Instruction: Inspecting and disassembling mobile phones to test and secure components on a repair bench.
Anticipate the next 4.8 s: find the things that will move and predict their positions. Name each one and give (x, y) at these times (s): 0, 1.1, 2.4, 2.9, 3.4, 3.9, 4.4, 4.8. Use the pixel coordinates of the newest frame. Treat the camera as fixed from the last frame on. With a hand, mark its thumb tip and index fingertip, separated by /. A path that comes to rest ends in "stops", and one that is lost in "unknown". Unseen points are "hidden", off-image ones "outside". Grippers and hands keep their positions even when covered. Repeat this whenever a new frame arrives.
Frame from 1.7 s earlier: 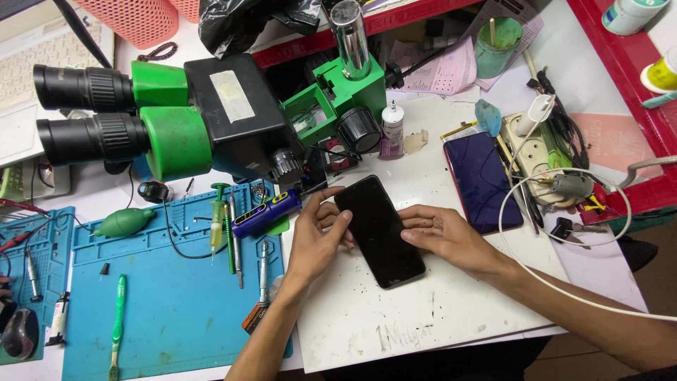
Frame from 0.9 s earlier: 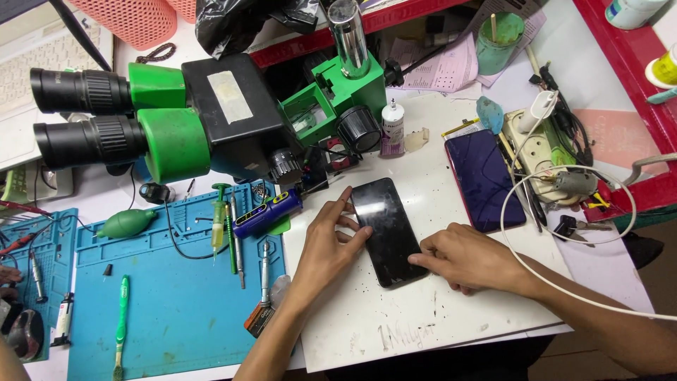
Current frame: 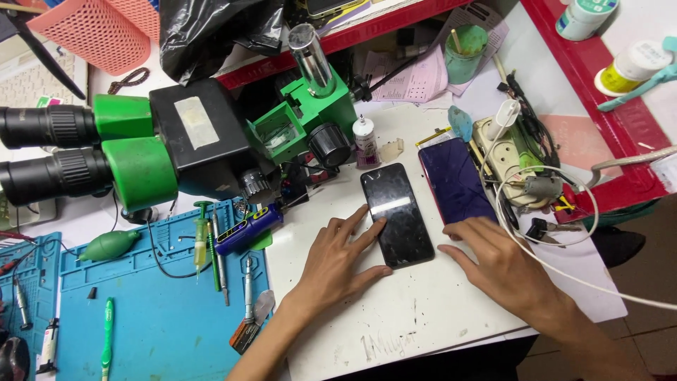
black smartphone: (397, 215) (414, 203) (416, 192) (418, 180) stops
red Oppo smartphone: (457, 185) (457, 187) (486, 239) (476, 253) (465, 254) (437, 253) (441, 252) (443, 252)
white glue tube: (366, 145) (366, 145) (366, 145) (366, 145) (404, 171) (367, 161) (365, 154) (359, 149)
left hand: (390, 270)/(385, 217) (409, 257)/(402, 207) (417, 246)/(406, 199) (419, 233)/(409, 189) (396, 185)/(389, 165) (392, 166)/(367, 163) (389, 159)/(370, 164) (377, 164)/(363, 160)
right hand: (443, 250)/(446, 234) (447, 231)/(459, 187) (521, 262)/(535, 217) (509, 289)/(521, 232) (498, 290)/(511, 236) (468, 286)/(473, 236) stops

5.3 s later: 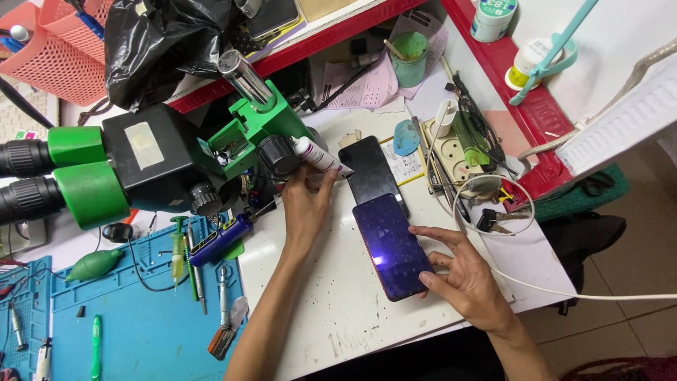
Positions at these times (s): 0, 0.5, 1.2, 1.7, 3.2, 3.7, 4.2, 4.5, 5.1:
red Oppo smartphone: (392, 248) (393, 247) (393, 247) (393, 246) (324, 251) (325, 265) (339, 257) (333, 252) (321, 263)
red phone back cover: hidden hidden hidden hidden hidden hidden (339, 257) (333, 252) (321, 263)
left hand: (334, 171)/(324, 173) (328, 172)/(320, 166) (320, 170)/(316, 160) (313, 180)/(313, 178) (293, 220)/(303, 204) (302, 238)/(304, 216) (301, 221)/(308, 212) (295, 216)/(306, 219) (290, 215)/(300, 224)
right hand: (420, 277)/(420, 233) (421, 276)/(421, 233) (422, 276)/(422, 233) (422, 276)/(422, 233) (314, 257)/(308, 239) (324, 280)/(309, 251) (332, 244)/(318, 269) (319, 246)/(303, 253) (343, 225)/(334, 224)

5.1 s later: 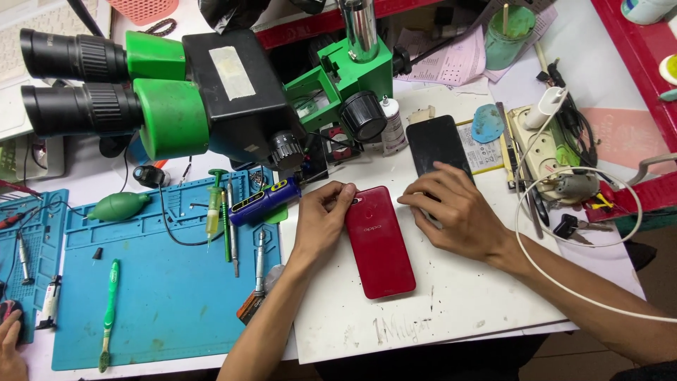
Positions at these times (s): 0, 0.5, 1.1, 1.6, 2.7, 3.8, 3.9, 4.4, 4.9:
red Oppo smartphone: (379, 242) (382, 244) (384, 244) (393, 245) (398, 253) (391, 253) (393, 254) (394, 254) (395, 243)
red phone back cover: (379, 242) (382, 244) (384, 244) (393, 245) (398, 253) (391, 253) (393, 254) (394, 254) (395, 243)
metal pry blade with black-orange handle: (257, 298) (257, 298) (257, 298) (257, 298) (257, 298) (273, 278) (274, 280) (336, 211) (346, 221)
left hand: (353, 185)/(360, 197) (359, 186)/(365, 200) (363, 187)/(367, 199) (366, 191)/(371, 205) (375, 216)/(375, 204) (276, 290)/(265, 277) (275, 290)/(265, 283) (332, 205)/(335, 212) (347, 192)/(356, 206)
right hand: (413, 205)/(404, 203) (427, 192)/(409, 182) (425, 187)/(411, 180) (401, 227)/(395, 184) (404, 229)/(396, 195) (395, 263)/(383, 206) (397, 263)/(386, 204) (399, 243)/(391, 199) (410, 229)/(403, 173)

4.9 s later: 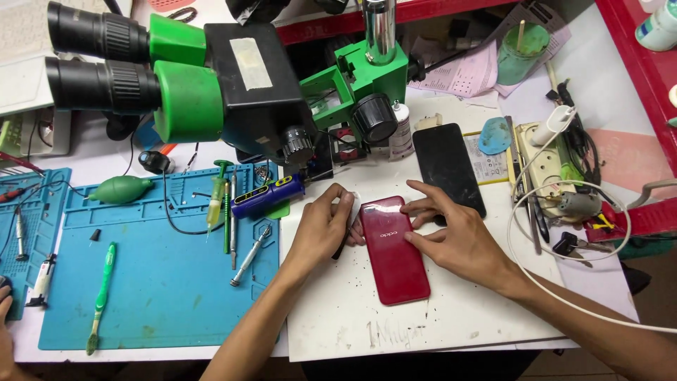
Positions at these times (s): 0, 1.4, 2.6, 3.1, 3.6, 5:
red Oppo smartphone: (395, 251) (401, 242) (406, 234) (409, 231) (416, 225) (429, 221)
red phone back cover: (395, 251) (401, 242) (406, 234) (409, 231) (416, 225) (429, 221)
metal pry blade with black-orange handle: (347, 225) (365, 224) (353, 257) (347, 262) hidden (376, 279)
left hand: (351, 196)/(359, 211) (371, 210)/(369, 216) (377, 223)/(377, 233) (380, 241)/(377, 252) (383, 253)/(375, 261) (405, 253)/(397, 266)
right hand: (411, 238)/(408, 182) (403, 231)/(398, 200) (406, 225)/(405, 193) (414, 220)/(412, 193) (422, 212)/(419, 188) (459, 199)/(411, 208)

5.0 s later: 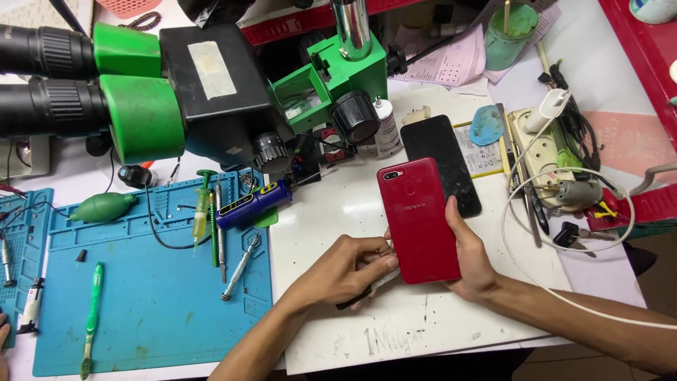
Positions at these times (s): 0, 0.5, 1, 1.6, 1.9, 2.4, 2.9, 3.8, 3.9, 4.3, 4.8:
red Oppo smartphone: (419, 220) (429, 211) (437, 206) (445, 203) (444, 204) (435, 209) (431, 210) (422, 208) stops
red phone back cover: (419, 220) (429, 211) (437, 206) (445, 203) (444, 204) (435, 209) (431, 210) (422, 208) stops
metal pry blade with black-orange handle: (365, 289) (370, 283) (382, 287) (400, 287) (409, 298) (384, 291) (380, 288) (365, 278) (368, 275) (379, 265) (384, 272)
left hand: (396, 257)/(388, 271) (388, 253)/(382, 264) (395, 253)/(391, 265) (403, 250)/(404, 265) (413, 261)/(397, 280) (400, 253)/(396, 270) (397, 251)/(393, 271) (381, 232)/(382, 261) (389, 235)/(385, 258) (414, 277)/(392, 232) (408, 271)/(387, 246)
right hand: (449, 196)/(400, 207) (456, 187)/(413, 192) (465, 185)/(417, 188) (474, 189)/(430, 184) (474, 193)/(419, 190) (461, 196)/(421, 191) (465, 189)/(415, 188) (452, 204)/(407, 190) (449, 208)/(410, 189) (446, 232)/(412, 188) (430, 231)/(415, 188)

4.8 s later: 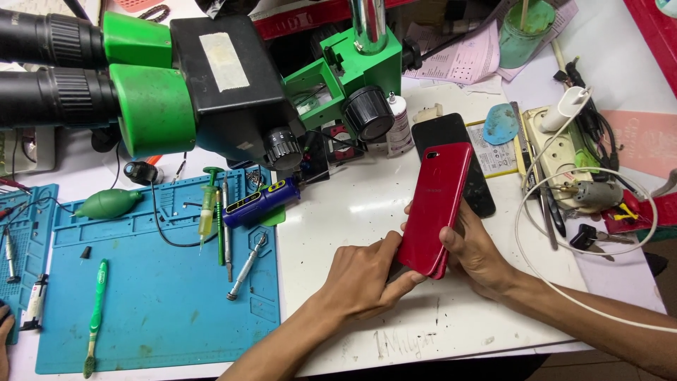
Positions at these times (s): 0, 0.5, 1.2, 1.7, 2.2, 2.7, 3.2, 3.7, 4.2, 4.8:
red Oppo smartphone: (436, 210) (434, 208) (410, 230) (410, 246) (406, 266) (413, 250) (405, 249) stops
red phone back cover: (434, 210) (430, 204) (404, 231) (404, 246) (395, 269) (374, 255) (352, 256) (350, 261) (353, 263) (356, 273)
metal pry blade with black-orange handle: (396, 272) (347, 256) (282, 234) (233, 260) stops
left hand: (421, 272)/(398, 245) (403, 259)/(396, 250) (298, 243)/(285, 237) (326, 229)/(322, 218) (396, 262)/(389, 189) (360, 234)/(373, 184) (344, 202)/(356, 193) (349, 207)/(347, 206) (350, 207)/(347, 208) (375, 232)/(375, 224)
right hand: (446, 231)/(428, 187) (436, 223)/(424, 192) (413, 260)/(397, 215) (411, 298)/(395, 228) (393, 308)/(393, 199) (408, 272)/(386, 223) (407, 252)/(391, 232) (413, 244)/(407, 203) (421, 240)/(418, 201) (412, 229)/(402, 209)

